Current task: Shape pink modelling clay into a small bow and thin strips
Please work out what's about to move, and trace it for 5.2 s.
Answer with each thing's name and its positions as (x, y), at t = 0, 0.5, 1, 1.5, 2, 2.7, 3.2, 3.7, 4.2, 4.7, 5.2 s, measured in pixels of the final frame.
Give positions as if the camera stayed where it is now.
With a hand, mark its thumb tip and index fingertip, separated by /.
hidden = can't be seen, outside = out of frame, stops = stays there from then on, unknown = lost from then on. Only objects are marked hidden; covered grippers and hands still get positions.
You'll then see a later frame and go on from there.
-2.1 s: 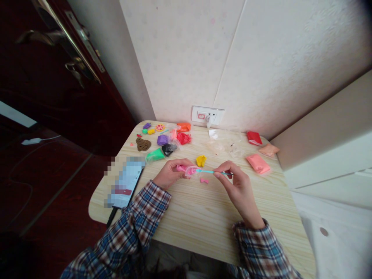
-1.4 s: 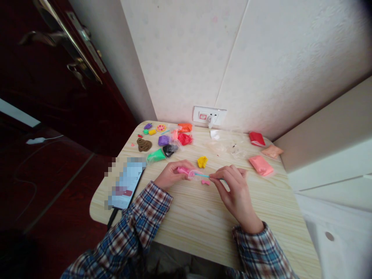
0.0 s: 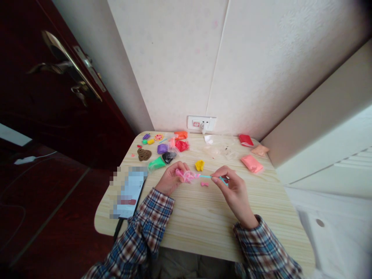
clear bag of pink clay: (187, 176) (187, 175) (190, 174) (193, 173) (195, 166) (205, 114) (209, 113) (213, 114) (214, 115) (213, 113) (214, 111)
thin teal spoon-tipped sculpting tool: (210, 177) (210, 178) (210, 175) (210, 161) (218, 156) (262, 109) (248, 116) (238, 121) (229, 126) (222, 123) (230, 122)
left hand: (185, 180)/(182, 175) (186, 179)/(183, 174) (188, 175)/(187, 173) (194, 182)/(193, 169) (192, 169)/(190, 162) (198, 106)/(198, 103) (204, 111)/(201, 104) (211, 110)/(204, 110) (218, 113)/(208, 111) (221, 111)/(210, 112) (219, 109)/(211, 107)
right hand: (211, 177)/(212, 180) (213, 179)/(212, 182) (213, 179)/(208, 178) (203, 169)/(201, 170) (206, 160)/(215, 170) (271, 113)/(243, 115) unknown

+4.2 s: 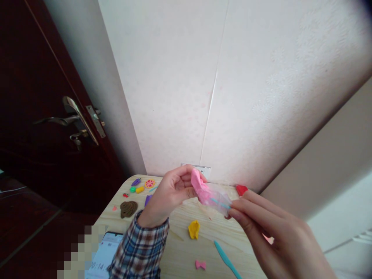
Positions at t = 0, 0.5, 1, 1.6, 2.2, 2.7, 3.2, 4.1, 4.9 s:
clear bag of pink clay: (208, 193) (207, 193) (207, 190) (215, 202) (218, 211) (215, 212) (211, 206) (204, 193) (199, 185)
thin teal spoon-tipped sculpting tool: (226, 206) (218, 204) (227, 200) (236, 216) (236, 226) (236, 225) (232, 218) (232, 201) (261, 190)
small pinch of pink clay: hidden hidden hidden hidden hidden hidden hidden (220, 184) (211, 177)
left hand: (212, 194)/(202, 185) (215, 195)/(204, 187) (213, 192)/(205, 182) (218, 217)/(211, 187) (222, 211)/(214, 200) (218, 213)/(214, 204) (213, 211)/(210, 197) (206, 193)/(201, 189) (200, 186)/(200, 172)
right hand: (231, 211)/(229, 228) (217, 204)/(220, 227) (232, 210)/(227, 214) (241, 225)/(234, 230) (234, 228)/(237, 254) (235, 226)/(233, 256) (230, 218)/(232, 249) (231, 202)/(237, 235) (257, 208)/(248, 202)

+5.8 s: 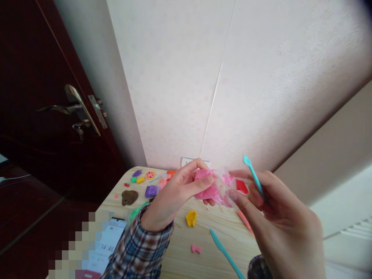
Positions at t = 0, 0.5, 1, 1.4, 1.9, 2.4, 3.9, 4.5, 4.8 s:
clear bag of pink clay: (213, 187) (195, 184) (164, 232) (163, 229) (162, 225) stops
thin teal spoon-tipped sculpting tool: (255, 177) (253, 187) (232, 235) (216, 243) (220, 252) (221, 236) hidden (237, 260) (237, 260)
small pink clay bow: (196, 249) (196, 249) (196, 249) (196, 249) (196, 249) (196, 249) (198, 249) (197, 241) (198, 242)
small pinch of pink clay: (227, 180) (239, 190) (222, 241) (206, 248) (195, 264) (185, 262) (183, 256) (186, 258) (184, 252)
left hand: (218, 174)/(209, 181) (200, 176)/(196, 183) (166, 236)/(172, 234) (188, 256)/(191, 236) (198, 270)/(201, 265) (189, 265)/(191, 256) (189, 260)/(184, 256) (188, 254)/(189, 258) (186, 252)/(183, 251)
right hand: (232, 188)/(228, 177) (238, 194)/(235, 194) (220, 241)/(226, 253) (205, 247)/(205, 231) (205, 256)/(206, 237) (230, 244)/(221, 234) (199, 248)/(199, 246) (201, 243)/(200, 235) (226, 237)/(224, 233)

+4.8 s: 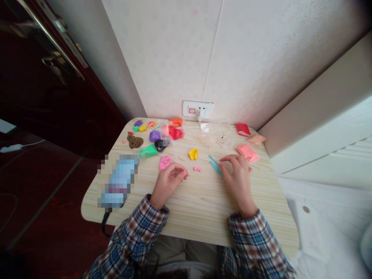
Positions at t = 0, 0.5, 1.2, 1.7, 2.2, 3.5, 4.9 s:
thin teal spoon-tipped sculpting tool: (214, 160) (214, 170) (223, 159) stops
teal plastic clay knife: (217, 169) (217, 169) (217, 169) (219, 171) (212, 172) stops
left hand: (187, 172)/(185, 173) (184, 166)/(188, 168) (191, 162)/(197, 162) (194, 168)/(197, 165) (196, 170)/(199, 168) (197, 171)/(200, 169) (199, 170)/(200, 169)
right hand: (221, 164)/(220, 162) (222, 172)/(223, 173) (228, 167)/(229, 167) (221, 174)/(224, 176) (218, 182)/(217, 182) (214, 182)/(214, 183) (215, 177)/(213, 177)

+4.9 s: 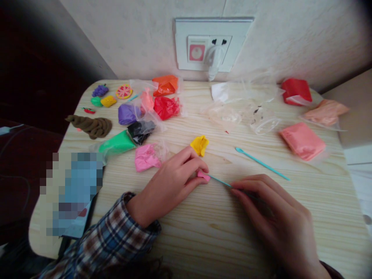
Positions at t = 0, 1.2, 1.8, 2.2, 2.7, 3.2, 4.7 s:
thin teal spoon-tipped sculpting tool: (261, 163) (261, 163) (259, 169) (223, 176) (220, 180) (214, 184) (222, 180)
teal plastic clay knife: (228, 185) (235, 181) (225, 178) stops
small pink clay bow: (204, 176) (197, 176) (199, 178) (199, 178) (199, 178) (198, 178) (192, 175)
left hand: (206, 177)/(208, 175) (193, 172)/(199, 172) (194, 172)/(199, 173) (194, 173)/(197, 174) (195, 174)/(196, 174) (193, 172)/(197, 174) (194, 176)/(192, 174)
right hand: (237, 193)/(232, 192) (243, 188)/(236, 177) (258, 171)/(257, 172) (228, 179)/(226, 181) (224, 184)/(223, 190) (222, 187)/(222, 196) (227, 186)/(230, 195)

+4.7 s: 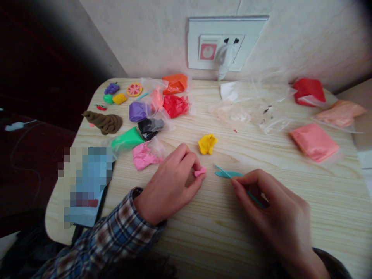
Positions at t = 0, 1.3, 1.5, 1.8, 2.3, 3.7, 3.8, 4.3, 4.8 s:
thin teal spoon-tipped sculpting tool: (231, 177) (222, 182) (227, 181) (222, 182) (232, 179) (235, 182) (234, 182) (227, 182) (228, 182)
small pink clay bow: (200, 171) (199, 174) (197, 174) (195, 175) (204, 171) (207, 174) stops
left hand: (202, 172)/(200, 171) (203, 175)/(204, 175) (200, 174)/(203, 169) (199, 176)/(196, 164) (202, 169)/(208, 163) (206, 177)/(209, 171) (205, 179)/(211, 171) (209, 179)/(206, 172) (206, 173)/(207, 167)
right hand: (235, 184)/(238, 192) (227, 189)/(227, 198) (231, 187)/(231, 194) (228, 186)/(228, 194) (237, 186)/(241, 194) (238, 189)/(241, 197) (238, 189)/(242, 197) (232, 187)/(232, 197) (233, 187)/(233, 195)

